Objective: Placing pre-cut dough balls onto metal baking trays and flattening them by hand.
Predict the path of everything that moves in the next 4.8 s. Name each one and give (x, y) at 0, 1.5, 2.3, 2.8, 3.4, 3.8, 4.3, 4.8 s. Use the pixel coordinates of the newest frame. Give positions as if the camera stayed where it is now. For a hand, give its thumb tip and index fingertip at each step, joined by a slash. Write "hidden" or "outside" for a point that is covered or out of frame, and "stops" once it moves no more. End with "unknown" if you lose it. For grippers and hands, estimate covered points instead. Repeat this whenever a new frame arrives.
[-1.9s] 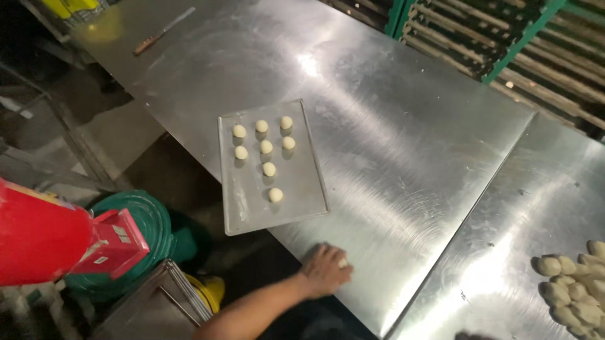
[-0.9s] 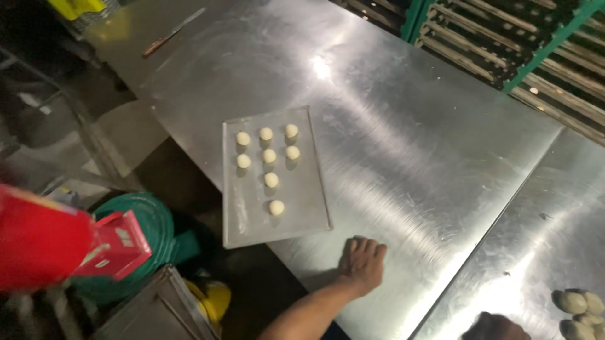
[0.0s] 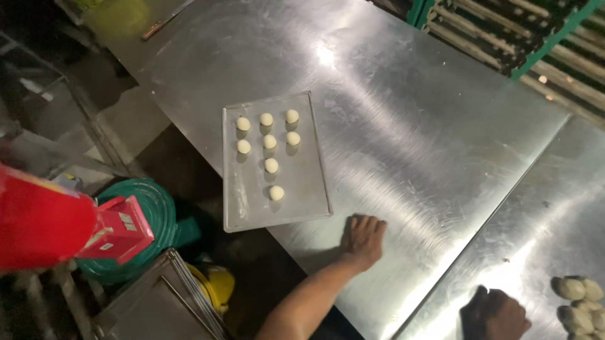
pale dough ball: hidden hidden (326, 263) (240, 179) (240, 155) stops
pale dough ball: hidden hidden (441, 292) (306, 174) (299, 158) (295, 147) stops
left hand: (376, 236)/(380, 226) (372, 267)/(379, 259) (333, 260)/(330, 250) (253, 190)/(243, 178) (257, 178)/(251, 162) (251, 191)/(241, 176) (233, 198)/(221, 197) (259, 229)/(249, 221)
right hand: (480, 290)/(488, 298) (469, 317)/(478, 315) (443, 299)/(452, 282) (313, 189)/(317, 173) (290, 146)/(298, 128) (305, 150)/(310, 132) (379, 221)/(387, 207) (545, 282)/(572, 266)

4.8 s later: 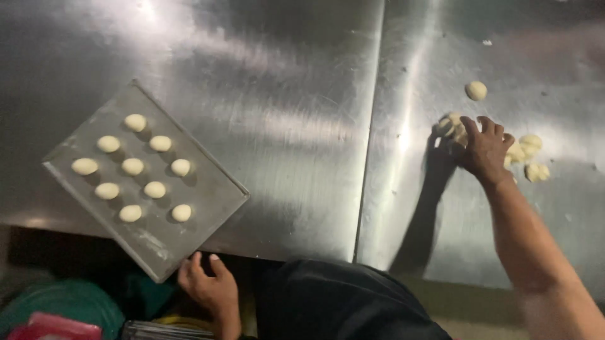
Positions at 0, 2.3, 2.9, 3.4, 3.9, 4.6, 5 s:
left hand: (213, 256)/(197, 255) (322, 199)/(322, 189) (325, 223)/(326, 213) (329, 163)/(331, 154) (296, 195)/(295, 187) (308, 205)/(309, 194) (336, 215)/(342, 202)
right hand: (456, 146)/(468, 122) (418, 184)/(425, 192) (404, 187)/(406, 180) (392, 161)/(394, 151) (412, 197)/(407, 192) (409, 192)/(413, 186) (370, 199)/(381, 182)

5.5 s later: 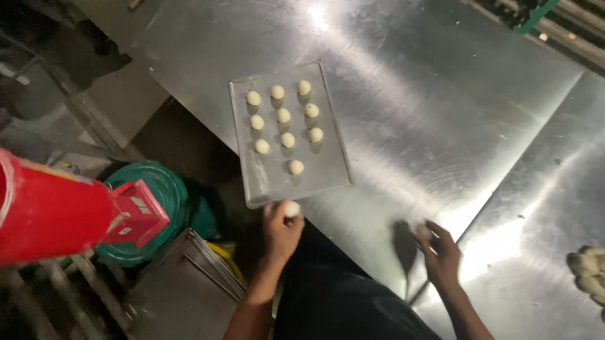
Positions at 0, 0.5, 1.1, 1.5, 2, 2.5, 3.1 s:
pale dough ball: (291, 210) (260, 178) (259, 183) (259, 183) (259, 183) hidden hidden
pale dough ball: (423, 232) (314, 164) (320, 173) (320, 173) (320, 173) hidden hidden
left hand: (303, 215)/(291, 202) (268, 184)/(259, 174) (269, 111)/(247, 94) (273, 112)/(251, 95) (273, 106)/(255, 92) (279, 155)/(251, 136) (289, 154)/(262, 141)
right hand: (420, 237)/(428, 222) (315, 176)/(317, 160) (300, 109)/(310, 79) (288, 119)/(300, 92) (288, 112)/(298, 88) (294, 157)/(309, 127) (294, 163)/(305, 132)

